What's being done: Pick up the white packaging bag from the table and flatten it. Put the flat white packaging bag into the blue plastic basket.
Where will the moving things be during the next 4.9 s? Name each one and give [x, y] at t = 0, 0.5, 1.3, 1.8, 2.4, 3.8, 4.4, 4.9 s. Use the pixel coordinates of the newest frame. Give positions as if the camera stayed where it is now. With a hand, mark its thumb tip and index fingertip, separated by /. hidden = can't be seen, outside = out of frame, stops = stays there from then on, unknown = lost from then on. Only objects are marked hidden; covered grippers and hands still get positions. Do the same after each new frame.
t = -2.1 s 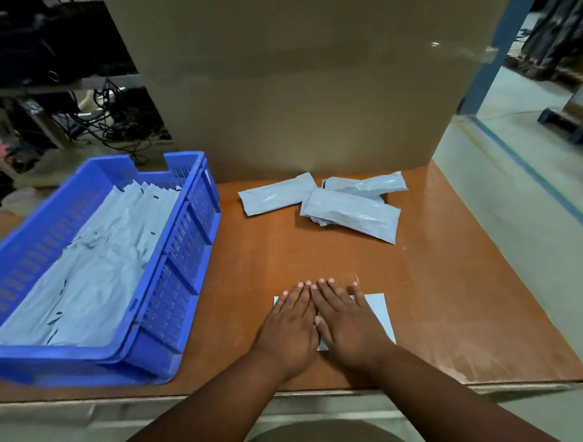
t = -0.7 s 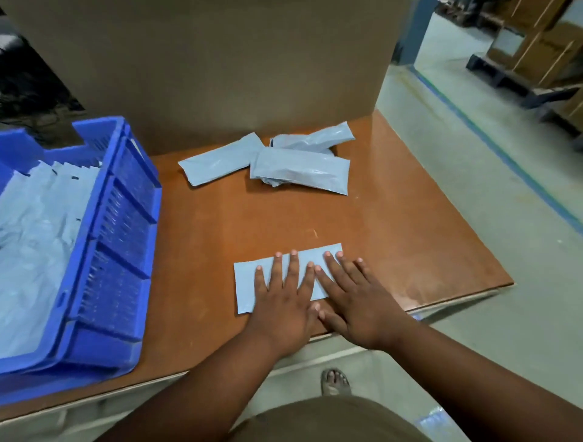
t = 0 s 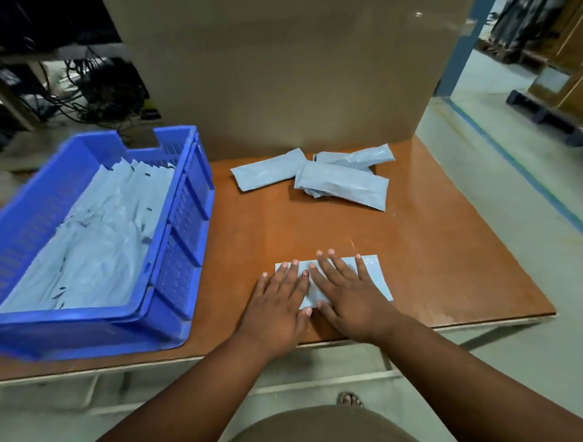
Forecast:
white packaging bag: [332, 282] [331, 283] [328, 282] [332, 282] [339, 282] [111, 228] [128, 265] [135, 269]
left hand: [306, 308]/[304, 275] [303, 312]/[299, 278] [305, 299]/[295, 268] [333, 288]/[326, 258] [327, 278]/[319, 246] [103, 217]/[66, 214] [85, 303]/[74, 292] [101, 273]/[113, 262]
right hand: [320, 301]/[314, 268] [315, 306]/[308, 275] [349, 288]/[350, 258] [333, 288]/[326, 258] [347, 275]/[343, 249] [129, 177]/[114, 169] [134, 247]/[129, 245] [131, 237]/[122, 236]

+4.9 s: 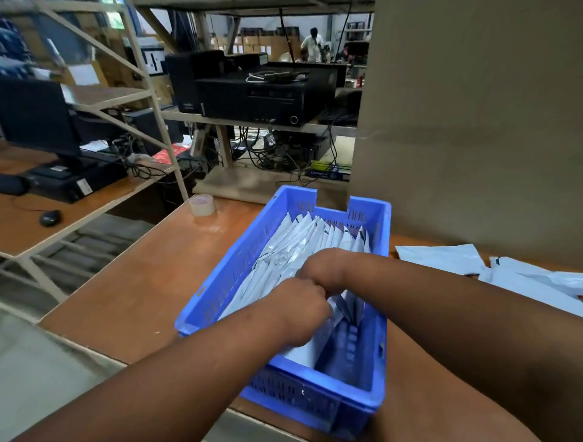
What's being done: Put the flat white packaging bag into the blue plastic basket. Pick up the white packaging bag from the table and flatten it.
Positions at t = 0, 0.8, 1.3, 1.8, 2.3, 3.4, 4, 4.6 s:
white packaging bag: [323, 330] [326, 310] [344, 312] hidden hidden hidden hidden hidden
white packaging bag: [537, 293] [537, 293] [537, 293] [537, 293] [549, 312] [517, 394] [506, 431] [507, 423]
left hand: [303, 325]/[312, 316] [284, 356]/[309, 328] [344, 327]/[349, 292] [457, 269]/[444, 260] [580, 330]/[574, 314] [545, 427]/[542, 382] outside/[512, 412] [568, 420]/[549, 378]
right hand: [322, 294]/[311, 289] [343, 305]/[352, 295] [372, 285]/[363, 280] [536, 294]/[512, 282] outside outside outside outside

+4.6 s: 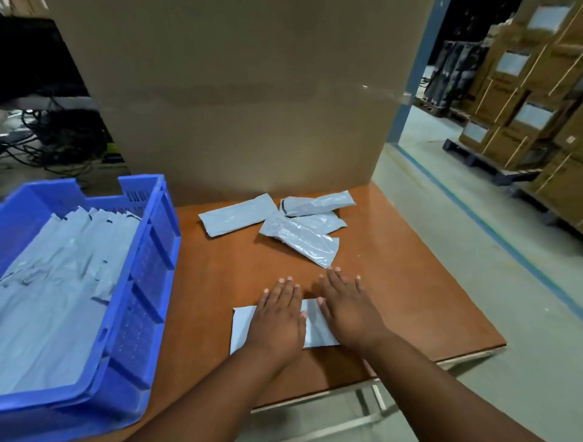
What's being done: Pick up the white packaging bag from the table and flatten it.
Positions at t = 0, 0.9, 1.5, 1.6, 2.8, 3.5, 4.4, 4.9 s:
left hand: [303, 307]/[298, 281] [312, 314]/[297, 288] [275, 328]/[269, 303] [274, 328]/[267, 302] [304, 345]/[301, 310] [260, 365]/[255, 326] [265, 336]/[259, 309] [264, 329]/[255, 294]
right hand: [321, 299]/[321, 279] [311, 309]/[307, 285] [281, 325]/[277, 301] [280, 325]/[276, 301] [315, 353]/[311, 319] [264, 362]/[260, 322] [293, 329]/[297, 294] [315, 314]/[316, 281]

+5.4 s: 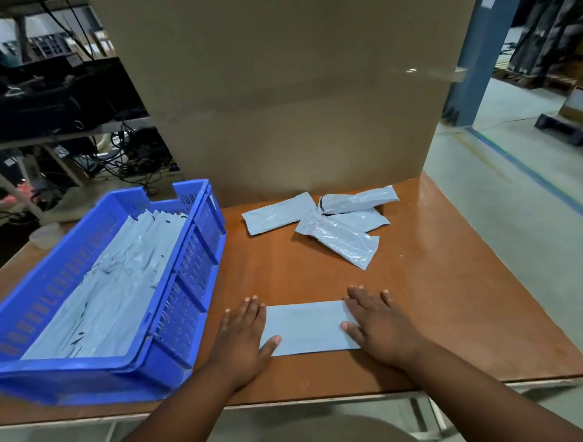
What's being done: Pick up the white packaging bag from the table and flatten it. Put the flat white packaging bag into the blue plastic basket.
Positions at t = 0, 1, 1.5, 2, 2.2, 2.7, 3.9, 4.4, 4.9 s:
white packaging bag: [307, 327] [307, 281] [139, 254] [134, 306] [141, 307] [145, 310] [164, 294] [162, 287] hidden
left hand: [276, 333]/[264, 302] [299, 282]/[284, 272] [145, 248]/[115, 240] [119, 332]/[101, 321] [119, 347]/[105, 337] [109, 352]/[102, 333] [140, 351]/[159, 322] [141, 346]/[157, 318] [166, 247]/[160, 245]
right hand: [344, 322]/[345, 295] [324, 259]/[322, 253] [159, 199]/[150, 192] [150, 277]/[145, 271] [158, 283]/[154, 282] [148, 280]/[145, 283] [181, 274]/[185, 266] [186, 270]/[185, 263] [206, 229]/[207, 225]

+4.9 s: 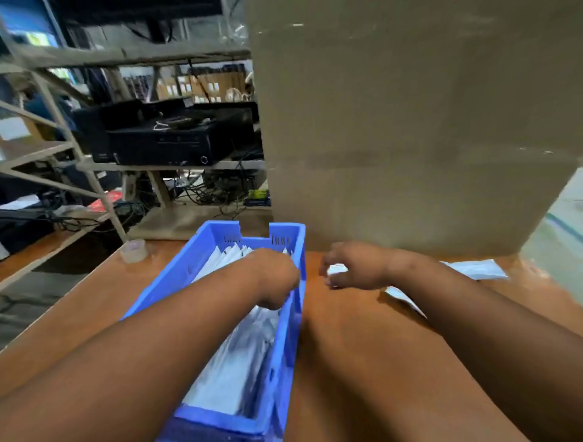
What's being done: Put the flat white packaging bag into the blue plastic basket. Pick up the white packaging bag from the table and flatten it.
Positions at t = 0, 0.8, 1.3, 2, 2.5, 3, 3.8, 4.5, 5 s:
white packaging bag: [405, 299] [428, 304] [409, 359] [424, 399] [435, 351] [449, 407] [440, 407] [445, 408] [438, 410]
left hand: [281, 295]/[275, 291] [455, 337]/[445, 324] [436, 373]/[420, 327] [424, 392]/[406, 355] [426, 351]/[418, 333] outside [452, 417]/[432, 376] [478, 401]/[455, 363] [469, 403]/[449, 367]
right hand: [326, 283]/[322, 278] [460, 337]/[463, 308] [454, 378]/[427, 337] [448, 385]/[444, 365] [483, 367]/[490, 361] outside [458, 413]/[447, 375] [479, 397]/[475, 364] [478, 402]/[468, 366]

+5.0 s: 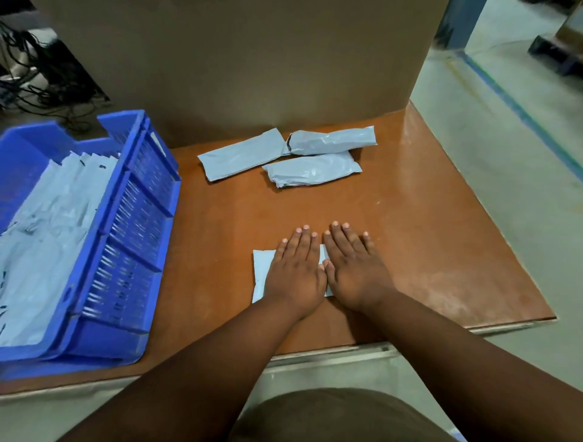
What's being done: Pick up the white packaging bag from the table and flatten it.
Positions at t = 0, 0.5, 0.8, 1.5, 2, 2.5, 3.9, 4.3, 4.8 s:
left hand: [322, 262]/[313, 235] [299, 261]/[291, 231] [292, 270]/[287, 239] [306, 292]/[299, 251] [330, 308]/[321, 267] [283, 297]/[279, 259] [260, 288]/[255, 255] [294, 283]/[290, 251] [300, 282]/[297, 235]
right hand: [328, 259]/[329, 231] [303, 255]/[301, 225] [298, 264]/[295, 240] [317, 279]/[318, 247] [328, 298]/[323, 264] [293, 306]/[291, 259] [352, 278]/[361, 243] [314, 285]/[317, 249] [319, 274]/[316, 234]

